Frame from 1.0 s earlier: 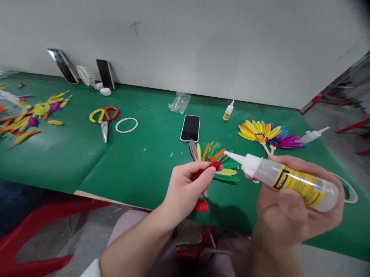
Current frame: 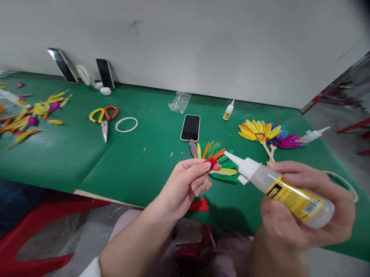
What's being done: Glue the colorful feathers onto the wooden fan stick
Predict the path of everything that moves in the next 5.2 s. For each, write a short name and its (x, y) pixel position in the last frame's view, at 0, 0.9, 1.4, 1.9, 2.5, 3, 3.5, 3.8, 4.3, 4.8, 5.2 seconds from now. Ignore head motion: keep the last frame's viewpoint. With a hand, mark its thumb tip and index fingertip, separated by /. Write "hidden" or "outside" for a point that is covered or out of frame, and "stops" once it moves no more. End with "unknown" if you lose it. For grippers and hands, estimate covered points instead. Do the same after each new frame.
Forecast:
large glue bottle with yellow label: (286, 192) hidden hidden hidden (303, 149) (270, 147) (262, 156) (261, 157) (267, 159) stops
red feather: (212, 163) (213, 165) (215, 168) (217, 170) (212, 158) (207, 154) (199, 151) (202, 154) (210, 166) (222, 188) (223, 183)
left hand: (211, 163)/(216, 171) (214, 169)/(218, 171) (215, 171)/(221, 171) (217, 173)/(221, 176) (213, 160)/(217, 163) (208, 158)/(209, 156) (202, 155)/(202, 151) (204, 158)/(205, 155) (209, 169)/(216, 166) (220, 186)/(230, 189) (218, 182)/(228, 185)

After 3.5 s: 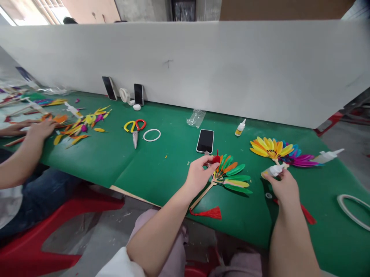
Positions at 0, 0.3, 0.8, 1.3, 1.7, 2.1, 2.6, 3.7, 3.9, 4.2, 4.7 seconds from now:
red feather: (216, 160) (219, 163) (228, 174) (239, 193) (239, 190) (251, 171) (238, 169) (236, 171) stops
left hand: (218, 164)/(218, 161) (220, 166)/(220, 165) (225, 176)/(231, 174) (234, 192)/(243, 195) (233, 188)/(241, 191) (214, 163)/(220, 162) (216, 166)/(221, 165) (217, 169)/(224, 168) (218, 169)/(224, 168) (218, 169)/(224, 169) (216, 187)/(204, 187)
right hand: (264, 173)/(274, 168) (264, 174)/(272, 170) (293, 179)/(288, 174) (241, 186)/(235, 173) (241, 186)/(235, 176) (257, 170)/(257, 163) (242, 165)/(241, 157) (241, 168)/(239, 161) (240, 168)/(238, 162) stops

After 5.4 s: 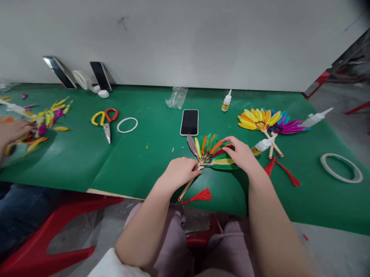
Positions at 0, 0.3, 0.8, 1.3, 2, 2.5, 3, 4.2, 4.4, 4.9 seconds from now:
left hand: (202, 171)/(193, 173) (203, 172)/(193, 173) (203, 172)/(193, 173) (204, 172)/(193, 174) (203, 172)/(193, 173) (203, 172)/(193, 173) (203, 172)/(192, 173) (202, 162)/(193, 165) stops
right hand: (225, 148)/(222, 143) (224, 148)/(221, 143) (227, 145)/(226, 139) (228, 146)/(226, 141) (232, 144)/(227, 140) (215, 159)/(210, 160) (214, 159)/(209, 161) (214, 151)/(214, 156) (211, 153)/(212, 159) (209, 154)/(211, 159)

